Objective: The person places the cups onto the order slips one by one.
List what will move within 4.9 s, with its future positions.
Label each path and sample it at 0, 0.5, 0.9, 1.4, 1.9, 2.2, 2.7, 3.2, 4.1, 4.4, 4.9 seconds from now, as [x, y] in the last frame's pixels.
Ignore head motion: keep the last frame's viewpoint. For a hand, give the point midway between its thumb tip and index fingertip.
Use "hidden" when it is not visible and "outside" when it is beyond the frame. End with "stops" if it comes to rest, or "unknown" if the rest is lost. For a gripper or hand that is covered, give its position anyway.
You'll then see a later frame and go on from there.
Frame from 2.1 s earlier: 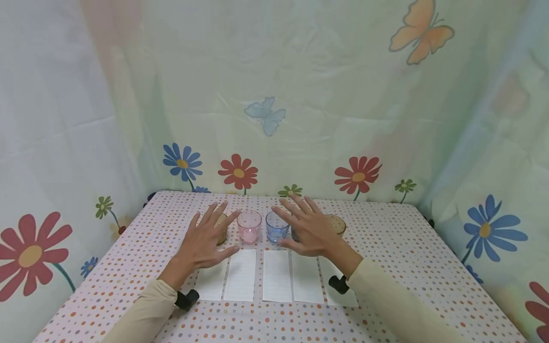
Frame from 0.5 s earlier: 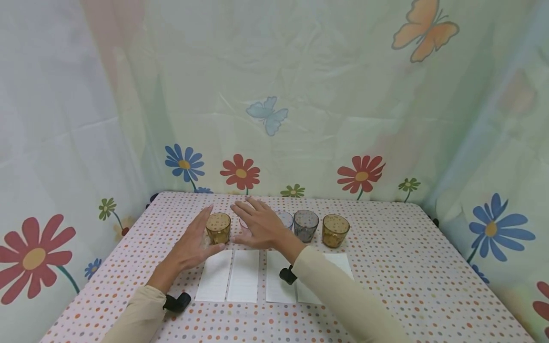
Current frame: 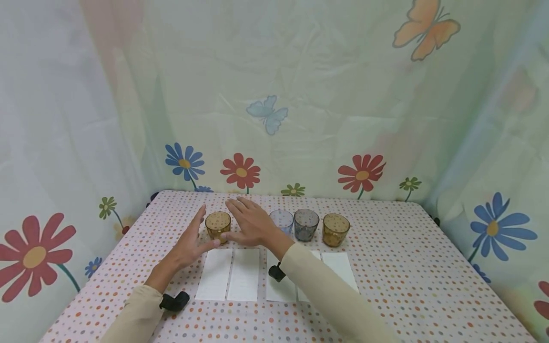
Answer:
amber glass cup: [219, 228] [219, 228] [219, 228] [218, 228] [219, 227] [220, 227] [220, 227] [219, 230] [214, 253] [214, 257] [214, 259]
left hand: [224, 223] [222, 224] [221, 224] [219, 222] [218, 221] [218, 222] [216, 225] [219, 232] [223, 245] [223, 248] [224, 250]
right hand: [237, 219] [231, 218] [229, 219] [229, 222] [229, 221] [229, 220] [229, 221] [228, 227] [219, 251] [218, 255] [218, 257]

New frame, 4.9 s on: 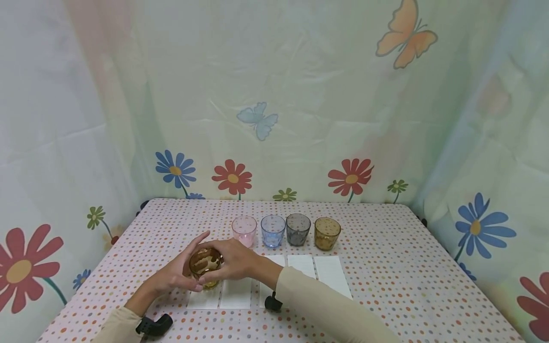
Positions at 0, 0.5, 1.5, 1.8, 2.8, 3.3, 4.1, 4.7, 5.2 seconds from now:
left hand: [217, 256] [217, 257] [219, 254] [222, 252] [228, 264] stops
right hand: [211, 264] [213, 261] [221, 258] [226, 260] [250, 239] [254, 236] [260, 228] [259, 225] [258, 222]

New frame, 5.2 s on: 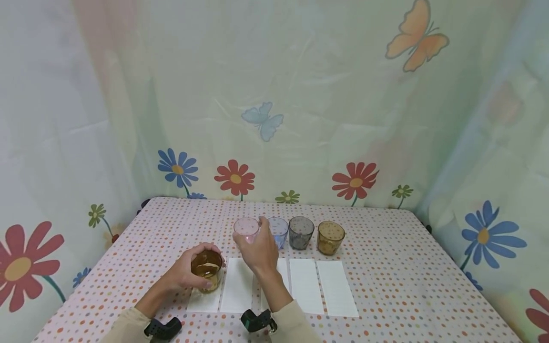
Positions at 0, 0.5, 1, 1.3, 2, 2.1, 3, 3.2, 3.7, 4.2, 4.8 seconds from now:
pink glass cup: [246, 230] [246, 231] [244, 233] [242, 232] [242, 232] [242, 232] [241, 234] [242, 233] [248, 236] [255, 239] [248, 252]
right hand: [260, 224] [260, 224] [258, 227] [257, 228] [257, 229] [257, 229] [255, 230] [256, 229] [262, 230] [268, 233] [261, 248]

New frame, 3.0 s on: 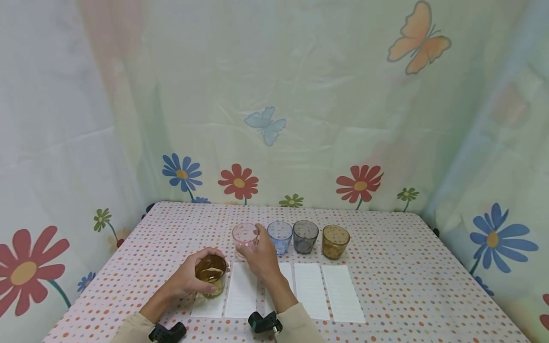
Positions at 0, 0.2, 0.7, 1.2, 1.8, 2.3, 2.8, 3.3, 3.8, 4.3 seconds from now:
pink glass cup: [245, 237] [245, 237] [252, 240] [258, 242] [252, 256] [247, 269] [245, 276] stops
right hand: [259, 234] [260, 233] [266, 234] [272, 237] [265, 252] [262, 265] [258, 272] [256, 272] [257, 256] [265, 246]

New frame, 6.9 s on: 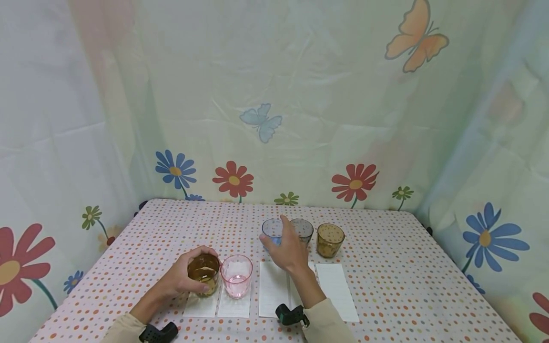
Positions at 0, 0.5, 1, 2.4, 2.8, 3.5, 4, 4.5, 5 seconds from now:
blue glass cup: [273, 232] [272, 232] [270, 232] [267, 238] [269, 240] [273, 244] [275, 250] [275, 255] [276, 265]
right hand: [284, 224] [284, 224] [281, 227] [278, 230] [278, 231] [282, 236] [283, 241] [282, 247] [284, 258]

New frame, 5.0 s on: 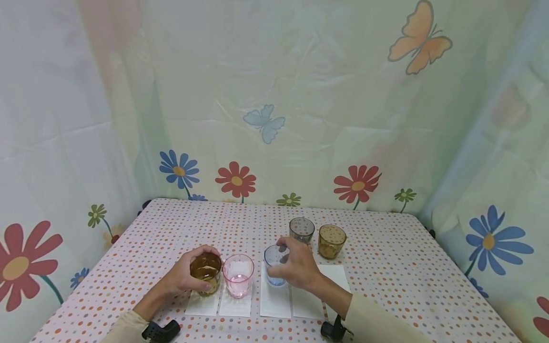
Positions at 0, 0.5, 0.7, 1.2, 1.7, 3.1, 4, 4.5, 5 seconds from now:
right hand: [285, 258] [283, 263] [283, 263] [284, 266] [284, 268] [292, 251] [302, 239] [301, 232] [316, 221]

